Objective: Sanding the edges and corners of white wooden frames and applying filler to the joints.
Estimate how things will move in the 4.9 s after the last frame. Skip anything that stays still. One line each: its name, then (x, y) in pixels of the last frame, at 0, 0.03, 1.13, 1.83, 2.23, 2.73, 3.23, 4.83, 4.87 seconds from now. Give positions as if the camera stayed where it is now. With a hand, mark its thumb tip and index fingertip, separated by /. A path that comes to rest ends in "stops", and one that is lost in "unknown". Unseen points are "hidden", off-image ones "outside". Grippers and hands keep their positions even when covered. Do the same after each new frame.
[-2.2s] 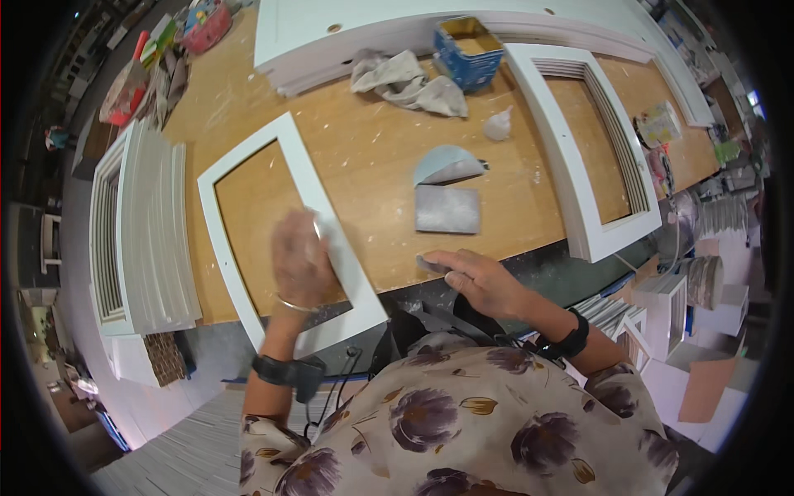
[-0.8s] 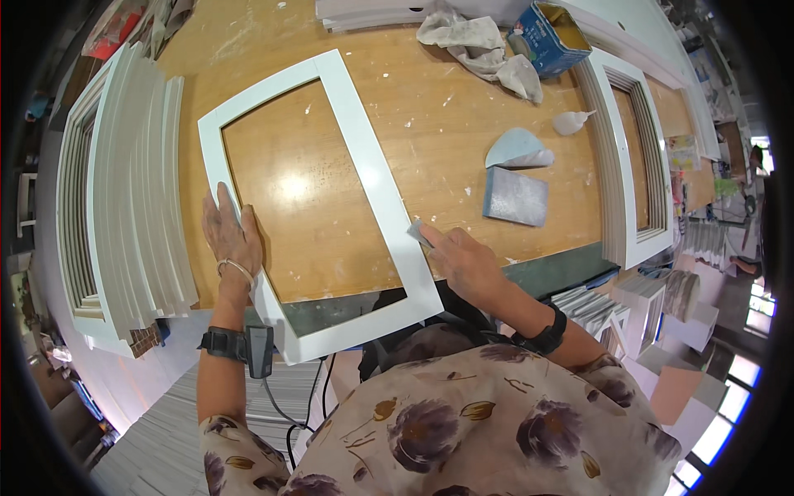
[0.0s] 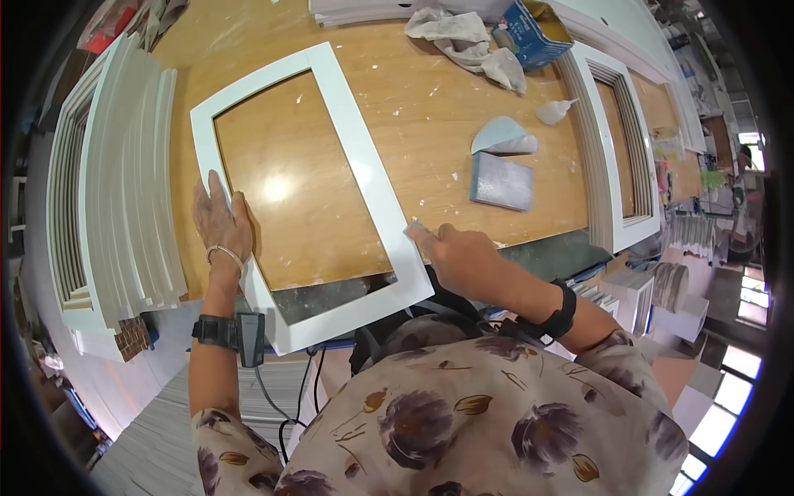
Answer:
putty knife with blue handle: (423, 238) (424, 240) (402, 187) (440, 189) (407, 201) (428, 195) (416, 196) (444, 196) (440, 210)
right hand: (436, 257)/(419, 232) (438, 261)/(421, 235) (416, 202)/(397, 183) (445, 207)/(432, 182) (417, 219)/(402, 199) (430, 215)/(418, 182) (425, 213)/(412, 184) (433, 212)/(423, 187) (434, 218)/(424, 192)

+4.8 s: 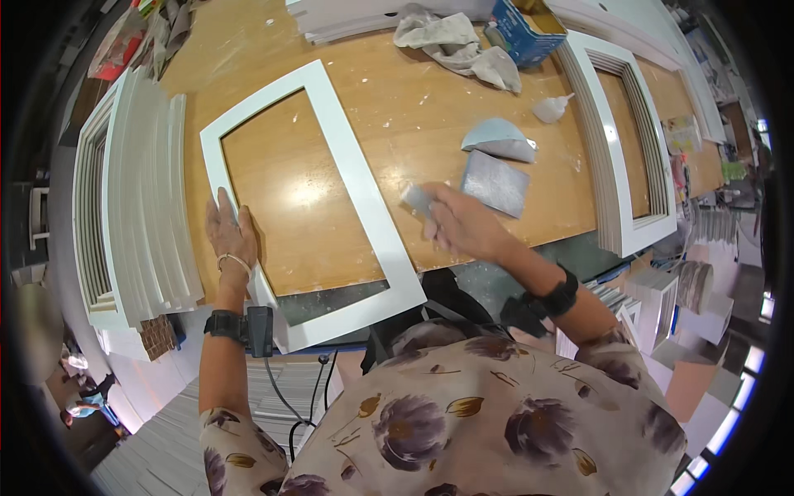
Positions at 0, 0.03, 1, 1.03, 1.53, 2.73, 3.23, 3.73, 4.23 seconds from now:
putty knife with blue handle: (426, 206) (423, 220) (393, 192) (392, 192) (425, 270) (440, 141) stops
gray sanding sponge: (495, 182) (495, 182) (495, 182) (495, 182) (495, 182) (331, 114) (347, 131) (370, 211) (455, 332)
right hand: (424, 220)/(415, 195) (425, 226)/(416, 200) (391, 201)/(380, 184) (392, 204)/(382, 188) (436, 284)/(416, 262) (335, 156)/(327, 118) (347, 170)/(340, 129) (374, 239)/(354, 205) (460, 352)/(442, 323)

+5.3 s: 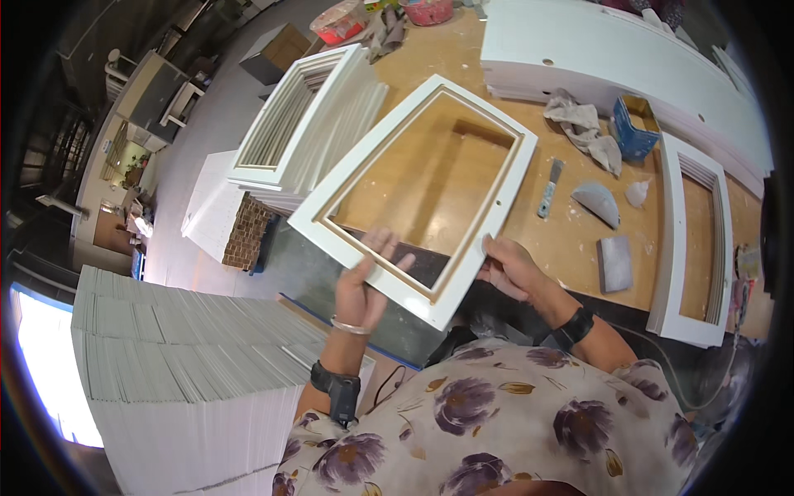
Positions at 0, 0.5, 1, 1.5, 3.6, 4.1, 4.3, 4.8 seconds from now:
white wooden frame: (422, 192) (472, 142) (531, 179) (519, 204) (329, 69) hidden hidden hidden
left hand: (367, 253)/(374, 229) (389, 266)/(398, 233) (397, 252)/(410, 239) (434, 255)/(450, 253) (380, 78)/(370, 62) (531, 9)/outside outside (696, 56)/(689, 40)
right hand: (488, 235)/(469, 246) (513, 252)/(511, 238) (544, 286)/(547, 267) (568, 299)/(564, 280) (543, 266)/(544, 252) (563, 280)/(563, 267) (553, 276)/(544, 266) (540, 281)/(531, 254)

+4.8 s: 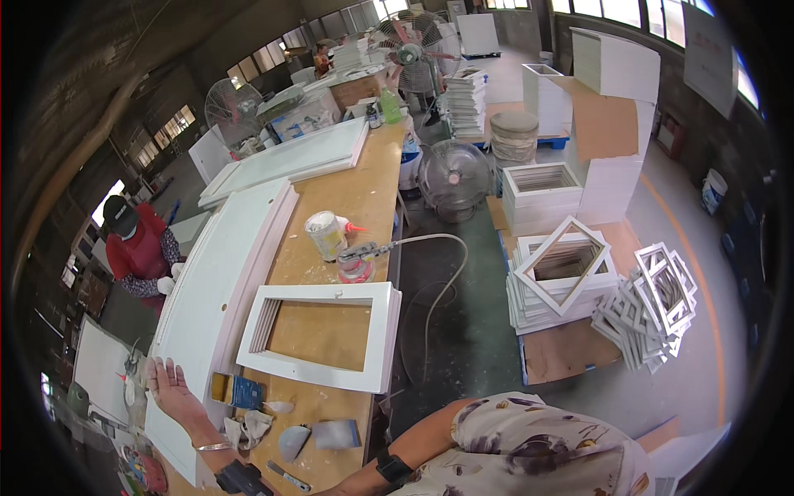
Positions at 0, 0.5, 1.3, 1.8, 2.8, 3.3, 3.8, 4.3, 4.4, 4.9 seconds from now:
white wooden frame: (319, 332) (319, 332) (324, 333) (334, 345) (311, 344) (280, 438) outside outside outside outside
gray sanding sponge: (336, 434) (336, 434) (336, 434) (336, 434) (336, 434) (336, 434) (336, 434) (336, 434) (336, 434) (290, 463)
left hand: (157, 366)/(150, 356) (183, 374)/(178, 362) (345, 368)/(328, 378) (344, 393)/(329, 391) (339, 419)/(327, 419) outside outside outside outside outside
right hand: outside outside (445, 399)/(435, 396) (378, 312)/(368, 299) (405, 319)/(405, 342) (360, 406)/(369, 409) (334, 494)/outside outside/(333, 495) (326, 483)/(309, 467) (300, 474)/(283, 456)

